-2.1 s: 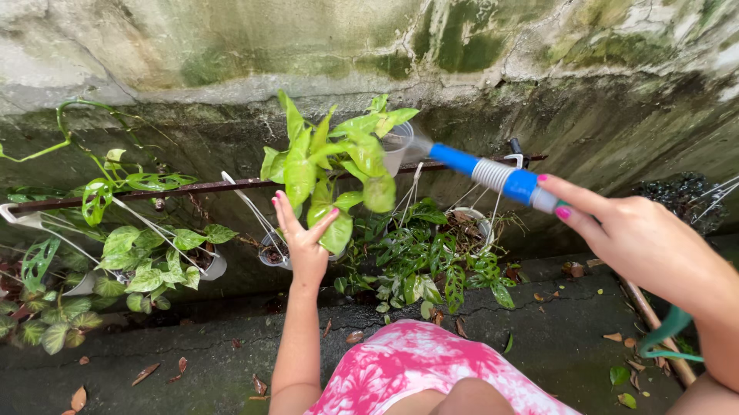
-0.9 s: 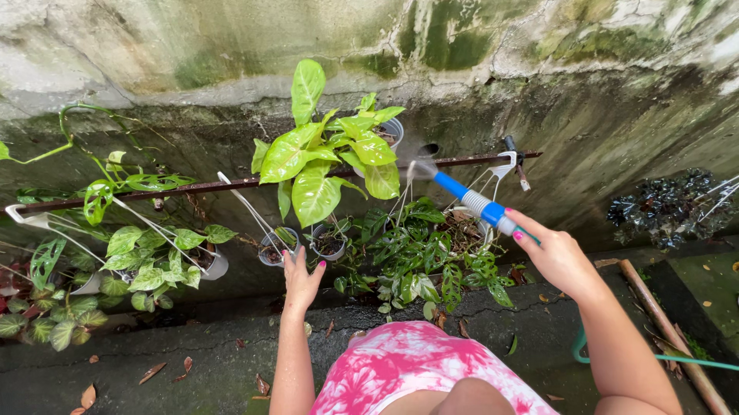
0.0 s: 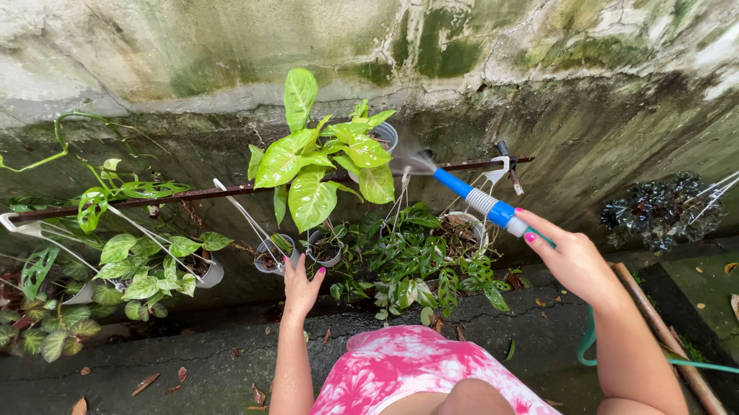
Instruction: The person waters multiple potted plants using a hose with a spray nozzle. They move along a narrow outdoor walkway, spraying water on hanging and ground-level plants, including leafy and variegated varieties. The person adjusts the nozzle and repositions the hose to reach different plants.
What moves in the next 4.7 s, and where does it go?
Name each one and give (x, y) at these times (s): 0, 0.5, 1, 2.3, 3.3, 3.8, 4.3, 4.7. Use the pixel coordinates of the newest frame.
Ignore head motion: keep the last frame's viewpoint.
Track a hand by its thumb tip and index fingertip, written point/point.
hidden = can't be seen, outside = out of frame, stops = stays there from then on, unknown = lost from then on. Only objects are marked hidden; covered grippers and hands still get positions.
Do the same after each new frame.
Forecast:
green hose with blue spray nozzle: (482, 203) (472, 172) (473, 170) (466, 172) (425, 264) (435, 271) (443, 305) (439, 332)
potted plant with large light green leaves: (323, 157) (323, 157) (310, 149) (376, 168) (348, 166) stops
left hand: (323, 271)/(300, 254) (324, 251)/(305, 231) (312, 175)/(305, 163) (367, 229)/(365, 220) (314, 257)/(315, 250) (306, 283)/(301, 276) (302, 290)/(298, 282) (308, 292)/(305, 284)
right hand: (528, 238)/(522, 213) (529, 195)/(516, 168) (560, 201)/(533, 161) (527, 205)/(511, 165) (455, 290)/(447, 265) (457, 303)/(456, 282) (459, 330)/(459, 312) (455, 362)/(457, 342)

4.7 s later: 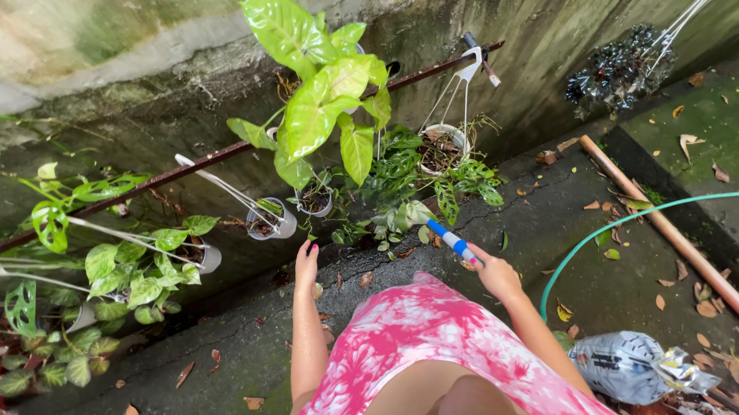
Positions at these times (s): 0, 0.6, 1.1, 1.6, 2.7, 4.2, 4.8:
green hose with blue spray nozzle: (451, 240) (470, 264) (420, 284) (362, 280) (372, 233) (343, 244) (304, 246)
small green leaf piece: (269, 206) (269, 206) (269, 206) (269, 206) (269, 206) hidden (136, 397)
left hand: (316, 243)/(309, 237) (332, 275)/(323, 268) (332, 300)/(326, 290) (255, 304)/(253, 295) (252, 220)/(251, 215) (260, 189)/(266, 194) (198, 285)/(196, 287)
right hand: (473, 261)/(470, 243) (494, 291)/(492, 272) (450, 309)/(442, 287) (387, 300)/(381, 281) (385, 261)/(386, 242) (376, 263)/(366, 246) (337, 260)/(325, 242)

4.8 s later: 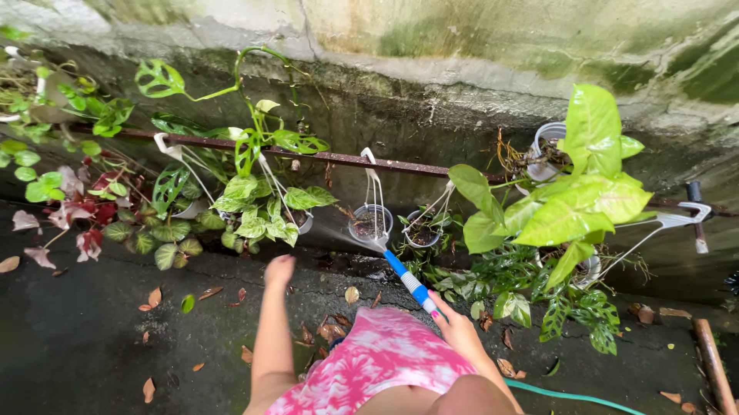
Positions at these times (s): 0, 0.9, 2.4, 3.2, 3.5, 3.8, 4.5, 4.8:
green hose with blue spray nozzle: (411, 282) (428, 290) (415, 286) (413, 293) (371, 272) (362, 232) (243, 168) (243, 207)
small green leaf piece: (187, 303) (177, 316) stops
left hand: (296, 251)/(291, 250) (351, 211)/(344, 199) (327, 254)/(324, 251) (322, 259)/(320, 258) (320, 255)/(318, 247) (310, 249)/(308, 233) (228, 239)/(234, 215) (229, 253)/(241, 233)
right hand: (435, 316)/(432, 291) (448, 331)/(450, 304) (430, 309)/(431, 292) (434, 313)/(431, 293) (408, 299)/(397, 275) (389, 275)/(382, 240) (259, 230)/(266, 193) (256, 246)/(264, 220)

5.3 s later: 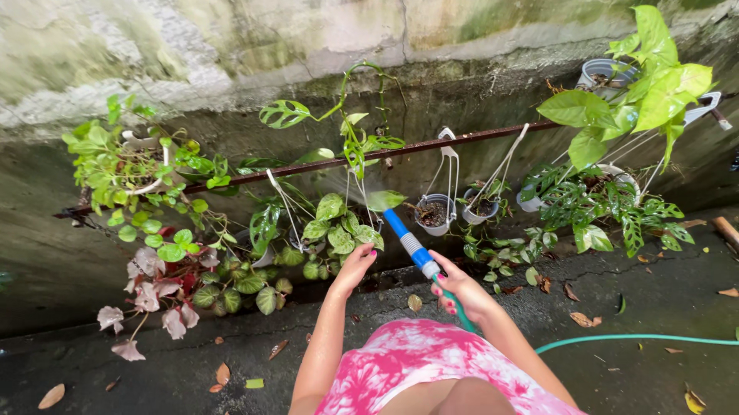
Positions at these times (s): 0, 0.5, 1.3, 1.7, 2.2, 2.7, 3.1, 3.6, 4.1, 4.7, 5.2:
green hose with blue spray nozzle: (412, 244) (438, 267) (438, 252) (415, 239) (400, 235) (389, 268) (352, 266) (324, 259) (305, 247) (256, 236) (170, 184)
left hand: (373, 253)/(372, 245) (371, 250)/(368, 241) (368, 261)/(364, 256) (368, 272)/(364, 268) (373, 293)/(366, 289) (345, 284)/(341, 280) (294, 277)/(294, 272) (275, 275)/(280, 269) (263, 271)/(266, 266) (195, 234)/(192, 222) (172, 187)/(151, 164)
right hand: (439, 283)/(434, 257) (466, 285)/(456, 264) (460, 266)/(452, 253) (433, 248)/(425, 237) (414, 241)/(405, 231) (411, 271)/(400, 261) (369, 281)/(364, 266) (338, 275)/(335, 260) (323, 266)/(321, 250) (290, 266)/(279, 241) (214, 199)/(194, 177)

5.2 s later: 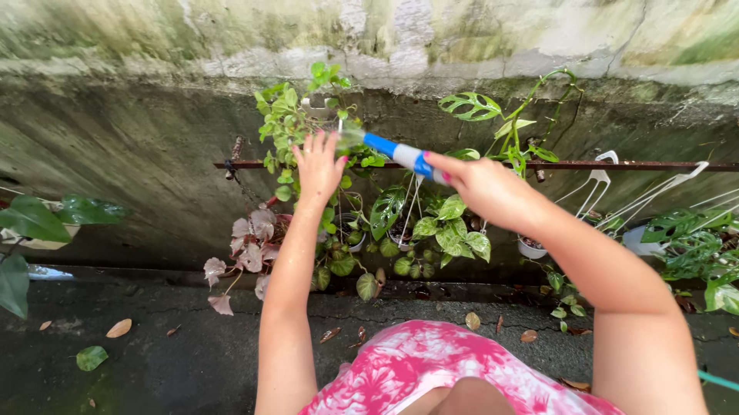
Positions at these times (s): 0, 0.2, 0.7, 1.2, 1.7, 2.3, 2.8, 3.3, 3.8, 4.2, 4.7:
green hose with blue spray nozzle: (408, 157) (400, 133) (380, 139) (391, 214) (411, 272) (409, 270) (373, 282) (368, 265) (332, 258) (320, 243) (326, 261)
left hand: (344, 160)/(333, 134) (346, 165)/(341, 143) (335, 159)/(333, 142) (326, 200)/(281, 192) (349, 254)/(342, 247) (346, 281)/(341, 278) (333, 282)/(325, 278) (307, 278)/(295, 273) (305, 275)/(295, 270) (299, 293)/(291, 290) (304, 289)/(295, 286)
right hand: (453, 179)/(429, 154) (431, 152)/(415, 132) (410, 160)/(394, 138) (418, 242)/(404, 222) (433, 287)/(424, 269) (427, 289)/(421, 272) (398, 297)/(388, 281) (387, 283)/(378, 266) (347, 270)/(339, 257) (330, 250)/(324, 239) (337, 267)/(328, 257)

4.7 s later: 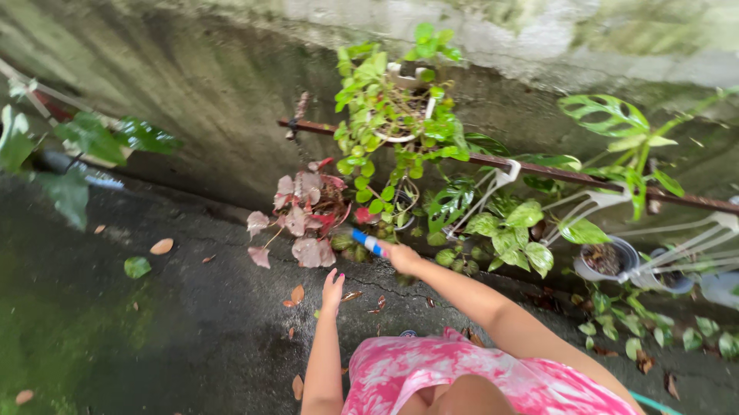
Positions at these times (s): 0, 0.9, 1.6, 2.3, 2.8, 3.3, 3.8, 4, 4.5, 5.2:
green hose with blue spray nozzle: (372, 243) (561, 311) outside outside outside outside outside outside outside outside
left hand: (345, 268)/(336, 261) (448, 258)/(445, 246) (566, 309)/(564, 303) outside outside outside outside outside outside outside
right hand: (383, 252)/(374, 239) (561, 345)/(572, 325) outside outside outside outside outside outside outside outside

